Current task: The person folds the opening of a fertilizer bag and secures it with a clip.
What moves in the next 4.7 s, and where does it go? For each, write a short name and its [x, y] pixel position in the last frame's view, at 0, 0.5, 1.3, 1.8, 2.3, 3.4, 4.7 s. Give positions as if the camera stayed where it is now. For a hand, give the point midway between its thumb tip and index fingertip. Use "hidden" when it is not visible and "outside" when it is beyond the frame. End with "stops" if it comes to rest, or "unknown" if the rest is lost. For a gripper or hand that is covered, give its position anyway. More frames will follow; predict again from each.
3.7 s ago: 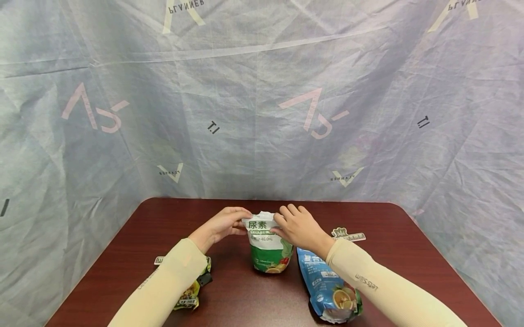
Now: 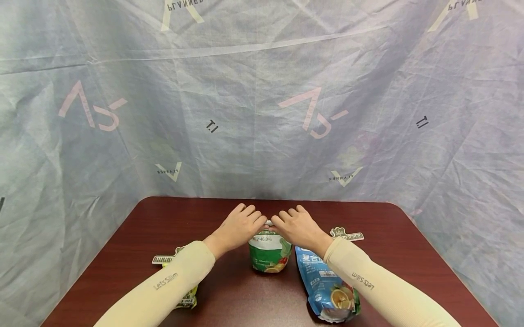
green and white fertilizer bag: [269, 247] [270, 248] [269, 247] [270, 249] [269, 251] [264, 269] [263, 271]
left hand: [265, 224] [262, 225] [258, 226] [256, 230] [255, 233] [248, 252] [246, 255]
right hand: [276, 227] [281, 228] [291, 227] [292, 230] [289, 236] [288, 253] [289, 245]

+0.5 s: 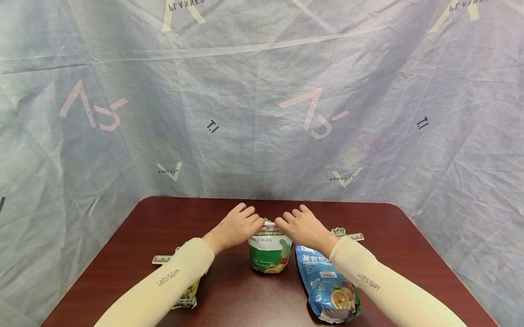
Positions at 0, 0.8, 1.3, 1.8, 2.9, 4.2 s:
green and white fertilizer bag: [270, 248] [270, 248] [270, 249] [269, 251] [265, 269] [264, 271]
left hand: [263, 226] [258, 227] [257, 230] [255, 234] [248, 253] [247, 255]
right hand: [281, 229] [292, 228] [293, 230] [290, 236] [289, 253] [289, 245]

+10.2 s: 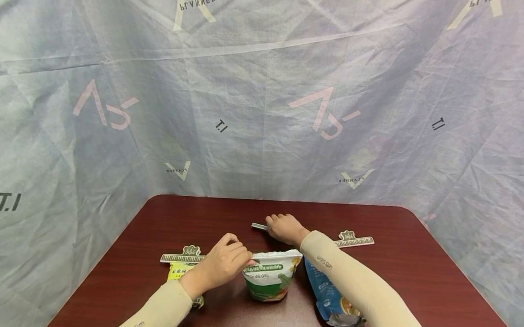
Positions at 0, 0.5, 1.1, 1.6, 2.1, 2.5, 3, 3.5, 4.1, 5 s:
piano-key patterned bag clip: [269, 229] [280, 229] [285, 231] [286, 228] [285, 230] [282, 239] [282, 247] [279, 253] [276, 257] [266, 256]
right hand: [271, 227] [278, 226] [283, 223] [284, 219] [283, 220] [280, 228] [278, 238] [276, 244] [272, 250] [267, 257]

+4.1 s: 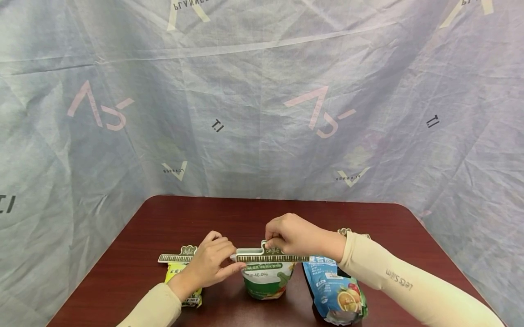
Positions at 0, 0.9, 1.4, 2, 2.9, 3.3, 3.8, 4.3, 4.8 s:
piano-key patterned bag clip: [273, 255] [263, 255] [261, 256] [261, 256] [265, 255] stops
right hand: [268, 248] [264, 256] [263, 256] [262, 253] [292, 254] stops

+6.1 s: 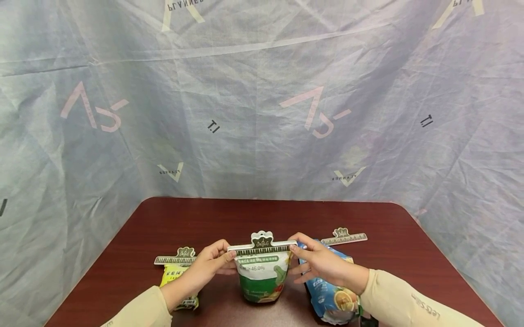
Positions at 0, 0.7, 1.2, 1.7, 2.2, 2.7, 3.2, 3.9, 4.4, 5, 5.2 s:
green and white fertilizer bag: [262, 276] [259, 285] [257, 289] stops
right hand: [291, 248] [288, 249] [285, 251] [283, 252] [281, 250] [280, 249] [279, 247] [277, 244] [276, 248] stops

